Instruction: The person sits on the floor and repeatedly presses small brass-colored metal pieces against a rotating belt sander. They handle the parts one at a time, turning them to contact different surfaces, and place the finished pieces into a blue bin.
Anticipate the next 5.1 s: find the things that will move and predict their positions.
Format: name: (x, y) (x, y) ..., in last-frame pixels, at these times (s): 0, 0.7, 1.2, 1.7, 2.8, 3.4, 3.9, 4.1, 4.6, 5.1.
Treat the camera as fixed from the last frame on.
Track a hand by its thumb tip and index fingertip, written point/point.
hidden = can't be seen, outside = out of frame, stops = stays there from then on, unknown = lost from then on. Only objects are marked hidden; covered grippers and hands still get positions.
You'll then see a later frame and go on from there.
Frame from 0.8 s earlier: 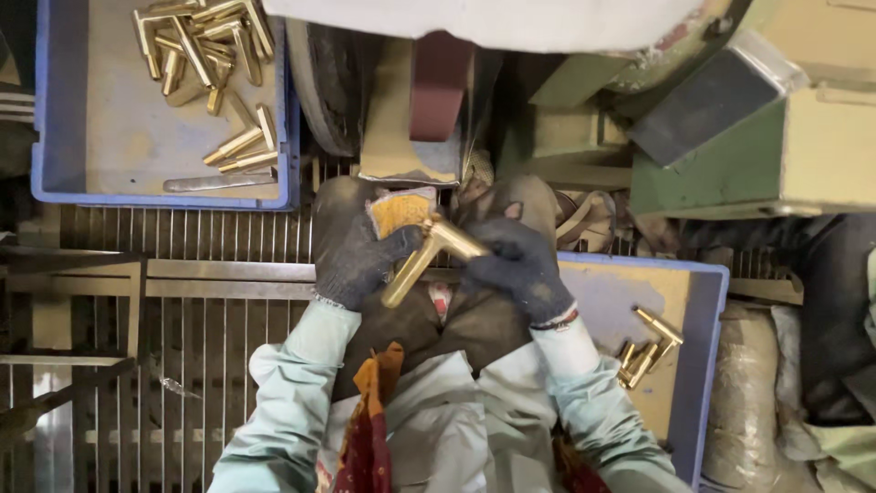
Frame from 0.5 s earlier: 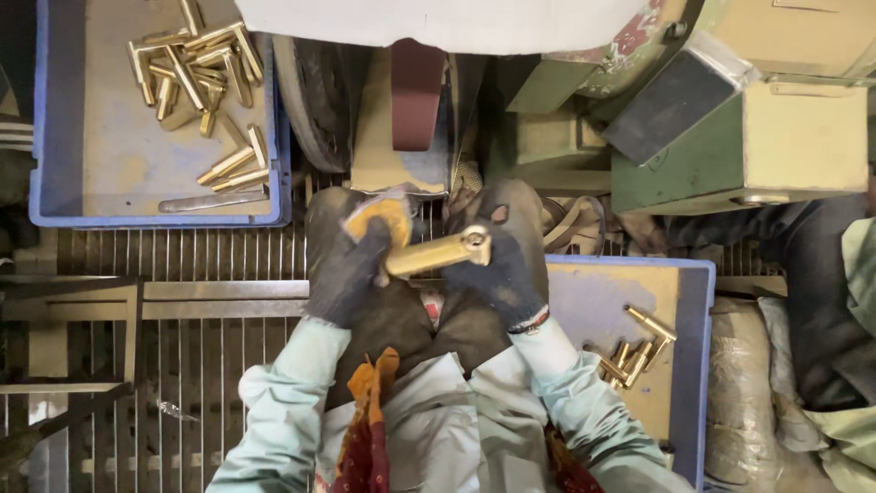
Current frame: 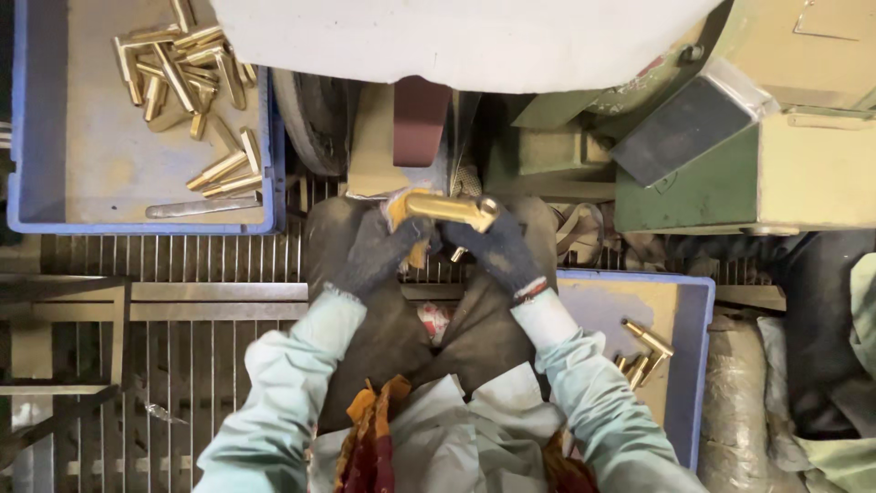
L-shaped brass handle: (449, 210) (438, 182) (434, 187) (432, 184) (450, 185) (444, 184) (445, 189) (442, 186) (432, 181) (428, 181)
worn yellow grip pad: (400, 211) (391, 190) (386, 193) (381, 192) (409, 187) (402, 186) (398, 190) (394, 190) (386, 186) (380, 189)
left hand: (425, 222)/(430, 211) (413, 185)/(415, 196) (411, 189)/(412, 199) (409, 191)/(413, 185) (434, 184)/(435, 195) (429, 181)/(430, 193) (422, 184)/(423, 190) (423, 190)/(425, 197) (414, 183)/(414, 196) (406, 184)/(407, 196)
right hand: (451, 229)/(452, 207) (434, 191)/(431, 199) (433, 193)/(433, 198) (437, 198)/(436, 194) (446, 193)/(443, 200) (443, 190)/(441, 197) (441, 196)/(439, 203) (443, 191)/(446, 191) (434, 184)/(436, 190) (427, 186)/(430, 189)

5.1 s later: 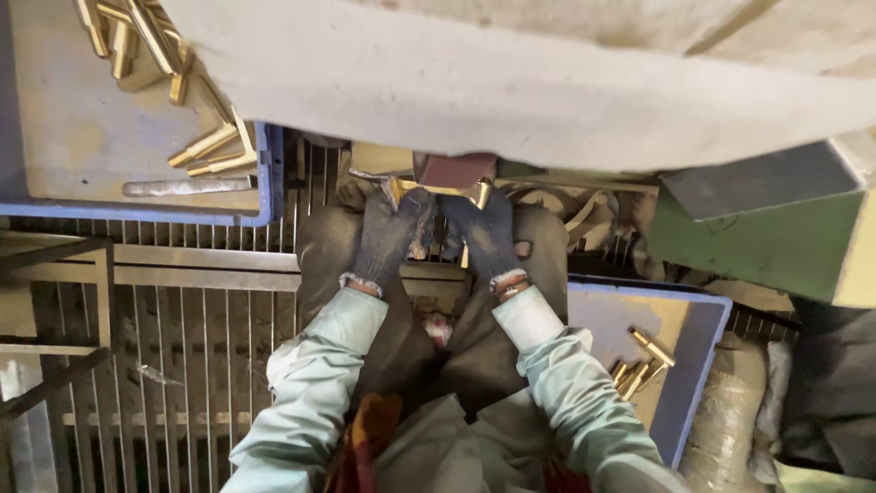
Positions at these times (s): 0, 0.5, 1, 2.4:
L-shaped brass handle: (449, 190) (443, 195) (442, 195) (478, 205)
worn yellow grip pad: (394, 193) (389, 196) (388, 197) (429, 193)
left hand: (424, 191)/(423, 203) (416, 197)/(418, 208) (418, 193)/(418, 204) (455, 198)/(456, 194)
right hand: (448, 198)/(450, 200) (441, 204)/(440, 203) (437, 199)/(435, 205) (474, 216)/(463, 225)

